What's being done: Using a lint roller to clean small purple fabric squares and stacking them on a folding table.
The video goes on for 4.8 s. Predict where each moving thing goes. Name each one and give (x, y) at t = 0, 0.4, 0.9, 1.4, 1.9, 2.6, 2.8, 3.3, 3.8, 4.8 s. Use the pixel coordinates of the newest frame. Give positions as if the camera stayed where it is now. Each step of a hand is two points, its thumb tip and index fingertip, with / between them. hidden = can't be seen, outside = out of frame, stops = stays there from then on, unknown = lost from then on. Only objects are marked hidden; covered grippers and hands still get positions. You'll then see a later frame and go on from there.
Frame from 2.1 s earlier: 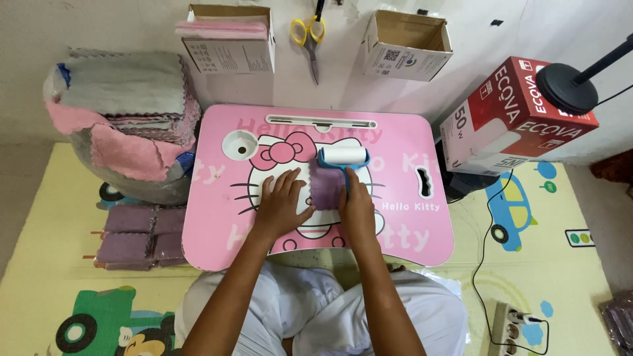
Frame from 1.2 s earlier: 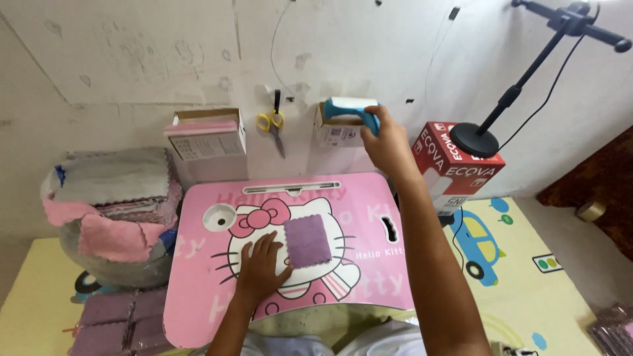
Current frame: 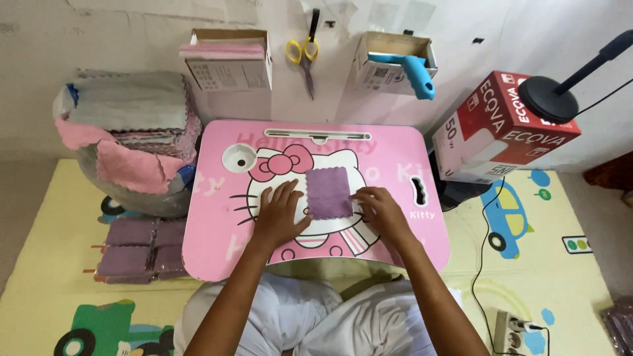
left hand: (309, 216)/(301, 197) (310, 217)/(308, 198) (306, 220)/(314, 204) (310, 213)/(314, 206) (312, 198)/(315, 192) (308, 185)/(309, 170) (307, 185)/(309, 171) (332, 203)/(334, 185) (332, 206)/(333, 184) (328, 203)/(328, 189)
right hand: (361, 205)/(353, 199) (355, 216)/(346, 213) (352, 209)/(348, 208) (352, 229)/(349, 199) (349, 202)/(349, 198) (347, 186)/(348, 186) (346, 185)/(347, 185) (347, 182)/(348, 173) (339, 192)/(336, 176) (395, 63)/(415, 51)

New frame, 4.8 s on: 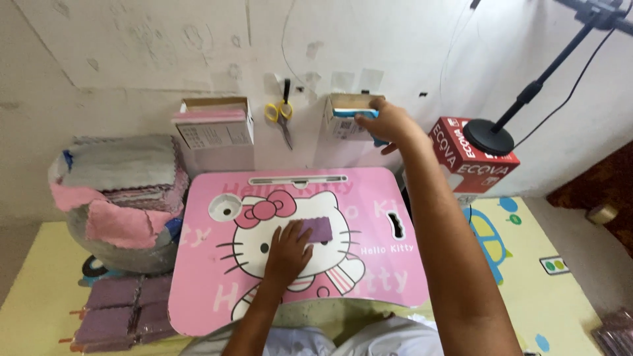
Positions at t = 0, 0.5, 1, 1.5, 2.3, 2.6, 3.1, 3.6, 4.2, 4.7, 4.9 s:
blue lint roller with white roll: (364, 115) (364, 100) (353, 217) (334, 239) (324, 238) (315, 222) (327, 246) (323, 237) (316, 238) (314, 236) (322, 239)
left hand: (312, 244)/(312, 230) (311, 246)/(311, 232) (301, 243)/(302, 233) (291, 255)/(298, 243) (287, 256)/(291, 248) (285, 255)/(291, 248) (287, 256)/(291, 248) (288, 256)/(294, 245) (287, 258)/(293, 245) (288, 256)/(294, 246) (288, 257)/(291, 250)
right hand: (357, 118)/(373, 107) (376, 110)/(374, 95) (363, 245)/(356, 219) (337, 259)/(336, 240) (329, 260)/(324, 241) (320, 242)/(315, 223) (331, 272)/(329, 249) (328, 261)/(325, 240) (321, 263)/(318, 242) (320, 259)/(316, 236) (327, 265)/(325, 244)

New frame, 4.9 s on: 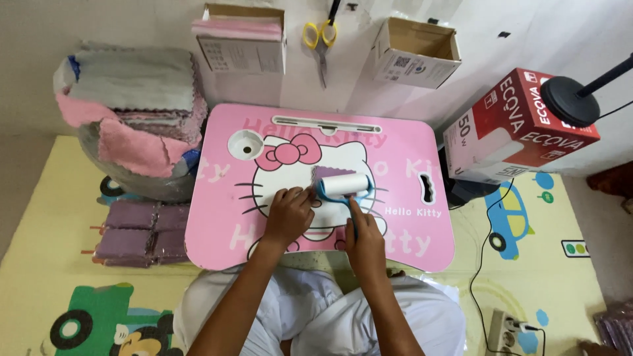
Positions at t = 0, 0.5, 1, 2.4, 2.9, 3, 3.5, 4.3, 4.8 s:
blue lint roller with white roll: (348, 194) (351, 180) (358, 185) (437, 56) stops
left hand: (309, 206)/(313, 200) (305, 206)/(317, 188) stops
right hand: (351, 221)/(352, 199) (352, 204)/(354, 183) (360, 211)/(365, 188) (483, 114)/(481, 109) (309, 107)/(309, 94) (280, 47)/(275, 20) (252, 28)/(263, 37) (235, 19)/(247, 17) outside

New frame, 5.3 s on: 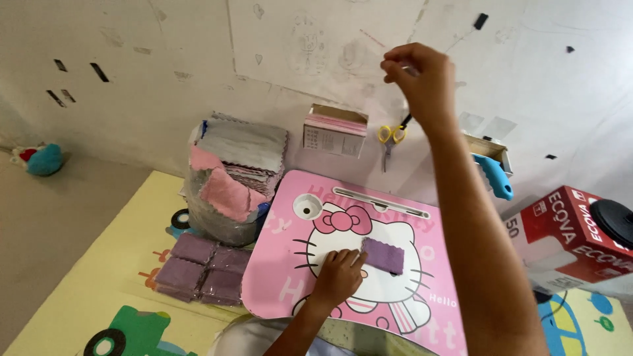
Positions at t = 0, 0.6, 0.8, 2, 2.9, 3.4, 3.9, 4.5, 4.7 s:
purple fabric square: (383, 255) (383, 255) (383, 255) (414, 252) (384, 239) (383, 248) (389, 263) (399, 264) (398, 266)
clear plastic sleeve: (384, 69) (387, 242) (384, 258) (370, 265) (377, 274) (379, 276) (384, 269) (389, 273) (389, 273)
left hand: (359, 270)/(365, 252) (352, 255)/(353, 222) (378, 259)/(377, 253) (358, 258)/(358, 259) (364, 269)/(360, 266) (365, 263)/(363, 261) (372, 257)/(369, 255) (376, 259)/(378, 250) (377, 258)/(378, 250)
right hand: (384, 63)/(385, 60) (407, 247)/(397, 223) (397, 259)/(393, 236) (410, 251)/(417, 246) (375, 240)/(383, 231) (375, 249)/(380, 240) (386, 265)/(385, 259) (392, 264)/(399, 256) (391, 269)/(400, 255)

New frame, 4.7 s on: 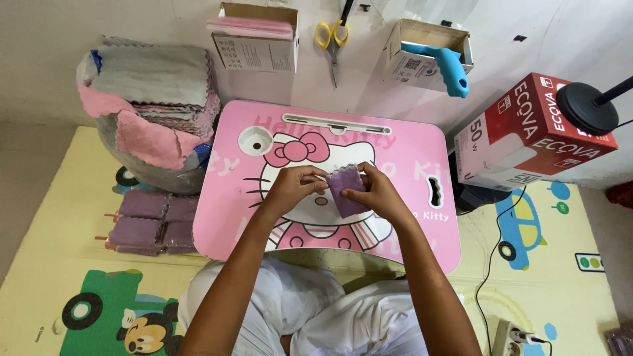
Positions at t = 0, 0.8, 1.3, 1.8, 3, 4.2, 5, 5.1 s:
purple fabric square: (348, 191) (338, 198) (333, 203) (331, 208) (329, 203) (343, 205) (345, 202) (344, 198)
left hand: (326, 186)/(328, 177) (334, 185)/(334, 173) (337, 186)/(339, 174) (341, 189)/(345, 178) (330, 174)/(329, 171) (326, 185)/(328, 177) (324, 186)/(322, 179) (331, 195)/(327, 173)
right hand: (342, 195)/(350, 178) (342, 205)/(343, 182) (347, 211)/(342, 182) (348, 215)/(344, 182) (374, 188)/(363, 169) (369, 194)/(366, 184) (376, 200)/(369, 197) (377, 197)/(370, 195)

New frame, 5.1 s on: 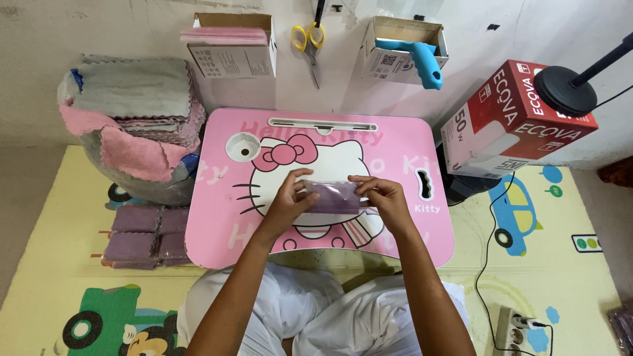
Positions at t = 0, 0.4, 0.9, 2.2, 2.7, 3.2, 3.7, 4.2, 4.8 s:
purple fabric square: (331, 199) (330, 194) (330, 186) (166, 237) (88, 257) (115, 246) (96, 252) (64, 258) hidden
clear plastic sleeve: (331, 197) (330, 193) (330, 186) (165, 235) (87, 256) (115, 246) (96, 252) (64, 258) hidden
left hand: (318, 196)/(313, 174) (316, 196)/(311, 169) (343, 204)/(344, 190) (153, 248)/(144, 238) (80, 266)/(72, 258) (110, 252)/(106, 247) (112, 249)/(105, 242) (116, 140)/(118, 137) (144, 109)/(141, 111)
right hand: (365, 195)/(357, 193) (353, 200)/(355, 175) (348, 197)/(352, 177) (200, 239)/(206, 222) (103, 264)/(131, 235) (132, 256)/(147, 230) (116, 267)/(122, 245) (160, 135)/(151, 125) (172, 113)/(165, 110)

